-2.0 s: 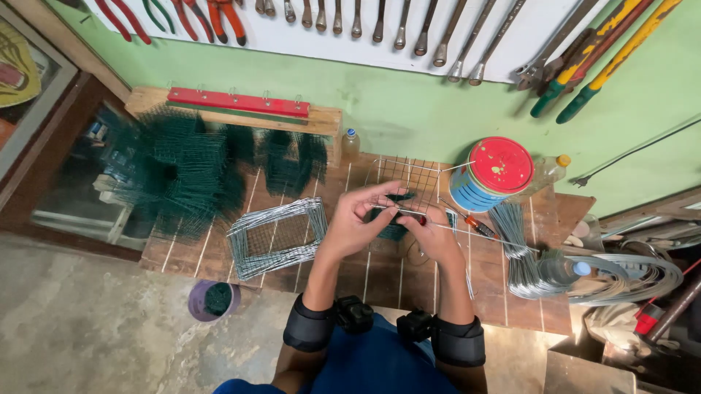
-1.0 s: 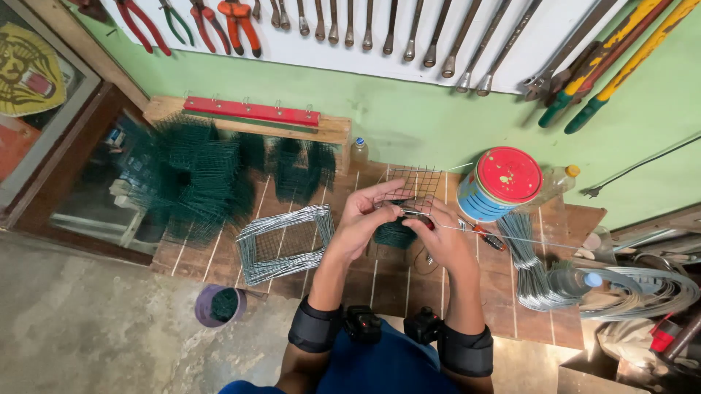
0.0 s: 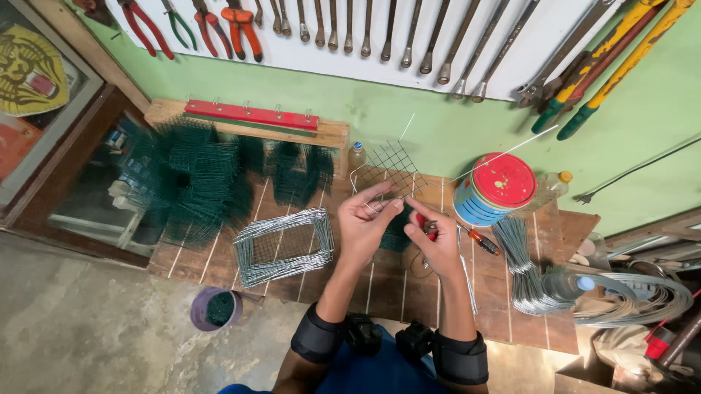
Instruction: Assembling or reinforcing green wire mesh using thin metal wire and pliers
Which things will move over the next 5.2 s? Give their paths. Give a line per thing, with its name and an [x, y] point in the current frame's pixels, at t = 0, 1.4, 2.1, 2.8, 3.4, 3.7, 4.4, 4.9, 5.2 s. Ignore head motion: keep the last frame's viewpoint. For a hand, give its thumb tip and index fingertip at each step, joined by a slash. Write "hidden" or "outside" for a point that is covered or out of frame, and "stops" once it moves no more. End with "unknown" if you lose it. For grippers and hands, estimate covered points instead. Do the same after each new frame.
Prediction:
wire mesh panel with bent wire frame: [390, 173] [417, 198] [419, 204] [401, 183] [400, 183] [400, 183] [406, 187] [411, 193] [400, 184]
red-handled pliers: [426, 224] [423, 221] [427, 224] [420, 214] [421, 215] [420, 214] [420, 215] stops
left hand: [396, 204]/[390, 183] [403, 217]/[410, 205] [403, 217]/[412, 209] [405, 210]/[405, 195] [403, 208]/[403, 194] [403, 208]/[402, 195] [404, 208]/[406, 196] [404, 209]/[406, 198] [402, 206]/[402, 193]
right hand: [406, 229]/[408, 201] [415, 223]/[418, 213] [416, 233]/[420, 216] [417, 217]/[420, 223] [414, 212]/[422, 216] [414, 214]/[423, 218] [417, 216]/[421, 229] [416, 219]/[415, 236] [411, 217]/[413, 233]

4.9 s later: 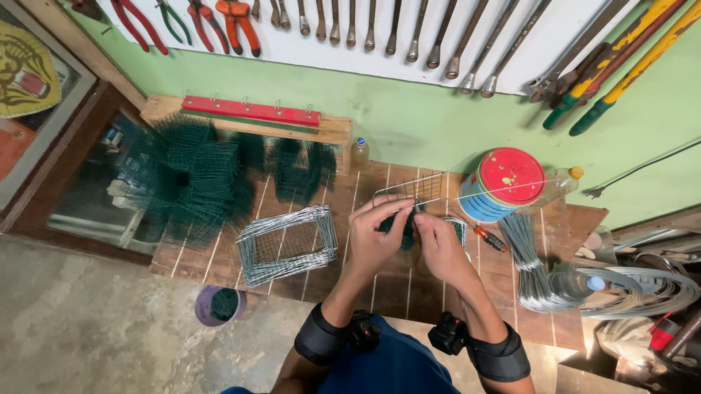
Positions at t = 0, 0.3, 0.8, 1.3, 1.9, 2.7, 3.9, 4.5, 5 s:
wire mesh panel with bent wire frame: [414, 192] [402, 182] [411, 181] [411, 185] [416, 195] [416, 193] [431, 174] [431, 171] [423, 184]
red-handled pliers: [421, 214] [417, 214] [424, 209] [437, 208] [439, 211] [439, 217] [469, 214] [464, 211] [458, 207]
left hand: [407, 209]/[409, 198] [404, 206]/[405, 192] [402, 211]/[409, 192] [402, 214]/[409, 196] [408, 223]/[417, 207] [412, 229]/[419, 210] [416, 209]/[416, 184] [416, 205]/[416, 176] [399, 194]/[389, 164]
right hand: [419, 218]/[418, 235] [414, 216]/[416, 232] [419, 220]/[427, 218] [419, 223]/[430, 210] [419, 229]/[435, 217] [419, 233]/[436, 224] [458, 200]/[451, 203] [456, 198]/[449, 193] [455, 194]/[448, 198]

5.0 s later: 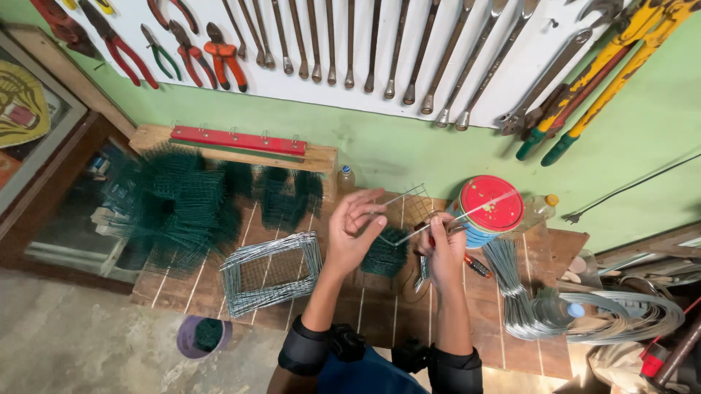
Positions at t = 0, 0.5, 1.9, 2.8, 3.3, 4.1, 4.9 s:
wire mesh panel with bent wire frame: [405, 210] [388, 200] [347, 191] [370, 193] [377, 193] [368, 195] [347, 210]
red-handled pliers: [440, 232] [423, 219] [376, 219] [392, 232] [385, 234] [370, 240] [356, 249]
left hand: [383, 220]/[372, 191] [361, 211]/[357, 198] [333, 212]/[332, 203] [355, 218]/[360, 202] [369, 221]/[368, 203] [361, 225]/[360, 209] [340, 226]/[342, 218]
right hand: [436, 219]/[431, 223] [414, 211]/[413, 223] [364, 206]/[362, 215] [394, 223]/[387, 216] [388, 230]/[383, 246] [373, 230]/[370, 251] [357, 232]/[357, 255]

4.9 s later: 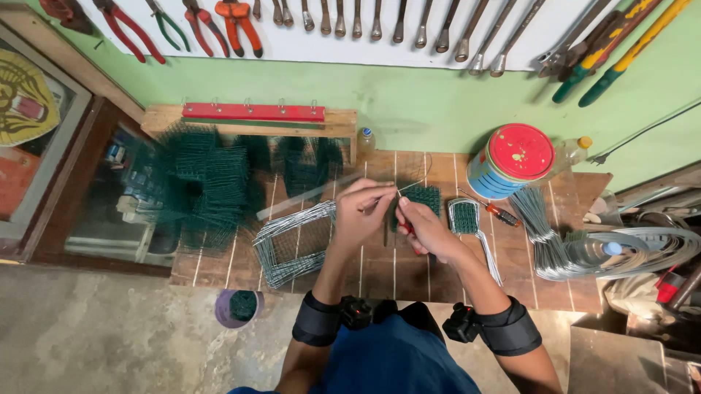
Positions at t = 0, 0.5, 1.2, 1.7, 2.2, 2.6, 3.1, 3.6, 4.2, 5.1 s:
wire mesh panel with bent wire frame: [394, 177] [389, 181] [384, 192] [392, 190] [385, 188] [380, 181] [380, 192] [387, 205] [393, 209] [410, 204]
red-handled pliers: [404, 217] [413, 199] [402, 210] [404, 221] [387, 219] [405, 212] [407, 209] [408, 215] [410, 219] [412, 232]
left hand: [390, 196]/[392, 186] [381, 210]/[383, 191] [377, 224]/[381, 203] [382, 223]/[383, 202] [373, 212]/[375, 201] [366, 215]/[368, 194] [366, 223]/[373, 203] [372, 231]/[381, 212] [379, 236]/[386, 214] [395, 235]/[397, 217]
right hand: [404, 200]/[405, 223] [400, 216]/[404, 204] [391, 226]/[394, 210] [392, 227]/[398, 223] [385, 221]/[383, 237] [391, 221]/[393, 206] [393, 231]/[404, 216] [393, 237]/[400, 223] [397, 242]/[405, 230] [406, 234]/[407, 238]

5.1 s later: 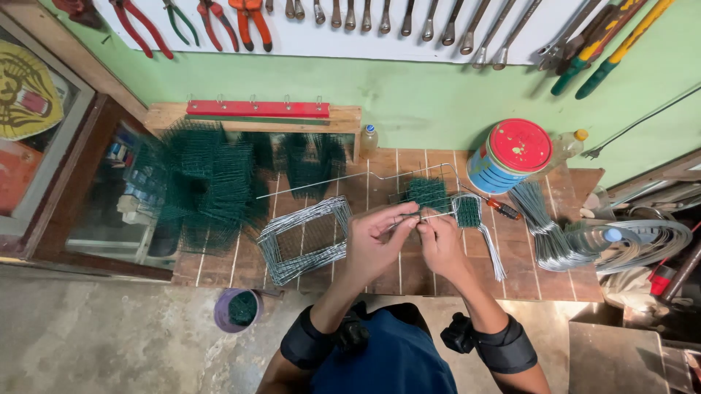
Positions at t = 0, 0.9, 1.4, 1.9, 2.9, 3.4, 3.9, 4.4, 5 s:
wire mesh panel with bent wire frame: [424, 192] [422, 199] [412, 199] [406, 176] [400, 171] [403, 162] [412, 157] [422, 150] [430, 149]
red-handled pliers: [425, 221] [451, 227] [437, 229] [433, 204] [424, 195] [433, 188] [444, 187] [451, 178] [459, 173]
left hand: [412, 222]/[413, 204] [409, 235]/[415, 205] [395, 221]/[401, 209] [386, 196]/[397, 182] [377, 194]/[385, 175] [388, 191]/[392, 165] [400, 182]/[404, 165] [409, 170]/[413, 158] [418, 171]/[420, 158]
right hand: [419, 222]/[419, 227] [439, 221]/[435, 226] [424, 223]/[423, 227] [416, 200]/[417, 201] [406, 192]/[408, 194] [417, 186]/[414, 190] [426, 184]/[423, 188] [434, 176]/[431, 182] [442, 170]/[441, 175]

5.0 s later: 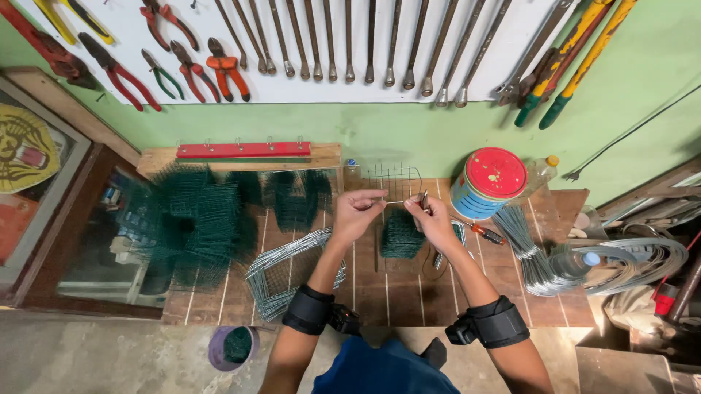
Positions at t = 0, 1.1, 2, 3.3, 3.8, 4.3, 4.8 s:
wire mesh panel with bent wire frame: [394, 184] [432, 173] [442, 169] [450, 174] [455, 172] [446, 176] [445, 177]
red-handled pliers: [424, 205] [470, 200] [479, 202] [488, 207] [495, 208] [483, 212] [484, 214]
left hand: [384, 204]/[386, 192] [420, 196]/[421, 179] [440, 196]/[437, 177] [435, 194]/[428, 179] [457, 207]/[453, 181] [449, 201]/[443, 184] [443, 200]/[440, 184]
right hand: [407, 203]/[407, 207] [452, 195]/[453, 199] [459, 194]/[456, 198] [469, 201]/[467, 205] [474, 202]/[470, 206] [461, 205]/[462, 211] [462, 208]/[462, 213]

